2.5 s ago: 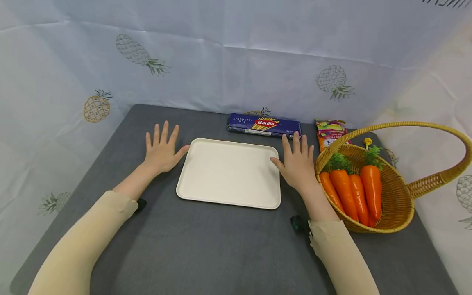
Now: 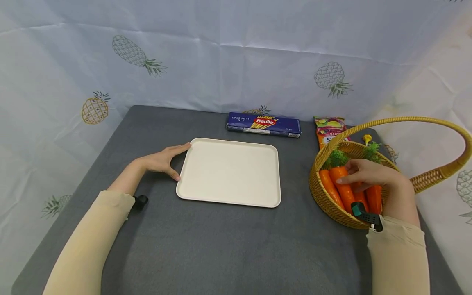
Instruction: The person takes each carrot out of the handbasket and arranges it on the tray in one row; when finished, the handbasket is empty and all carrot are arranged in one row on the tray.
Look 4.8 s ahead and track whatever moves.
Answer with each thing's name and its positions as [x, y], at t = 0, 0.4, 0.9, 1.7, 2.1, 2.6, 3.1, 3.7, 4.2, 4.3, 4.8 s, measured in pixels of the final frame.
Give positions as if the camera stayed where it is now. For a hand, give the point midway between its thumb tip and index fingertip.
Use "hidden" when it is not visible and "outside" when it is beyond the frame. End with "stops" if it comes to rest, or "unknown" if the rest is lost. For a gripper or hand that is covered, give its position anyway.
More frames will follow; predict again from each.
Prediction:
orange carrot with green top: [344, 188] [347, 183] [357, 170] [333, 188] [312, 188] [284, 172] [261, 155] [223, 149] [201, 160] [198, 161] [194, 161]
right hand: [342, 177] [348, 167] [365, 155] [345, 175] [323, 177] [288, 159] [265, 139] [229, 136] [205, 147] [202, 149] [197, 151]

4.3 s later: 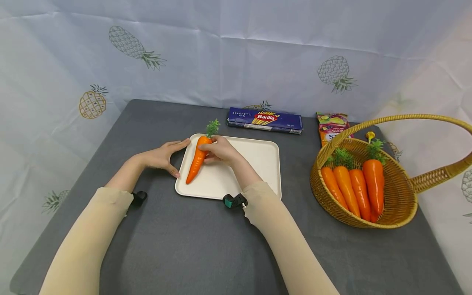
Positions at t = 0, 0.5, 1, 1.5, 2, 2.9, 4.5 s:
right hand: [202, 145] [196, 147] [197, 147] [201, 145] [207, 135] [248, 108] [397, 146]

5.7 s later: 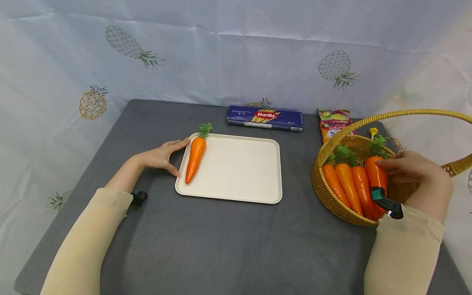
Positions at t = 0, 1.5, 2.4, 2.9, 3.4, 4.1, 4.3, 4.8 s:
orange carrot with green top: hidden [370, 166] [354, 173] [331, 167] [299, 159] [265, 154] [259, 151] [249, 147]

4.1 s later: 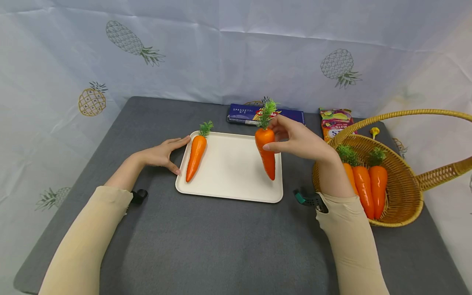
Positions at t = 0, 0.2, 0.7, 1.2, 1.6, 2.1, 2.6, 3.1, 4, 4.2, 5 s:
orange carrot with green top: [267, 152] [261, 150] [250, 146] [237, 148] [229, 152] [219, 154] [212, 158] stops
right hand: [266, 139] [261, 134] [253, 130] [242, 132] [234, 136] [225, 140] [218, 143] [215, 142] [212, 147] stops

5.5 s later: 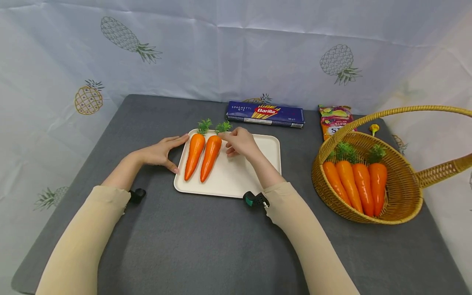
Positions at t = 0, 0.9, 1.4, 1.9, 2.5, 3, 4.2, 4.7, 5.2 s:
orange carrot with green top: [335, 181] [335, 181] [335, 181] [335, 181] [335, 181] [335, 181] [338, 185] [339, 178] [343, 172]
right hand: [222, 136] [244, 115] [274, 115] [321, 139] [349, 153] [341, 159] [330, 163] [339, 156] [350, 147]

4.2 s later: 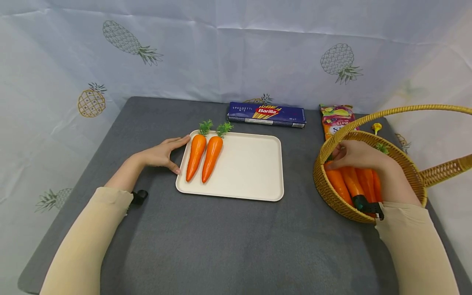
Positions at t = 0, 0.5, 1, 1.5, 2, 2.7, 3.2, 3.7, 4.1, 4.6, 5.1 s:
orange carrot with green top: [339, 184] [340, 176] [344, 170] [356, 161] [354, 161] [340, 174] [328, 180] [320, 193] [304, 185] [285, 170] [272, 162]
right hand: [332, 163] [341, 156] [351, 146] [376, 134] [380, 131] [362, 141] [351, 150] [340, 166] [322, 160] [301, 144] [286, 136]

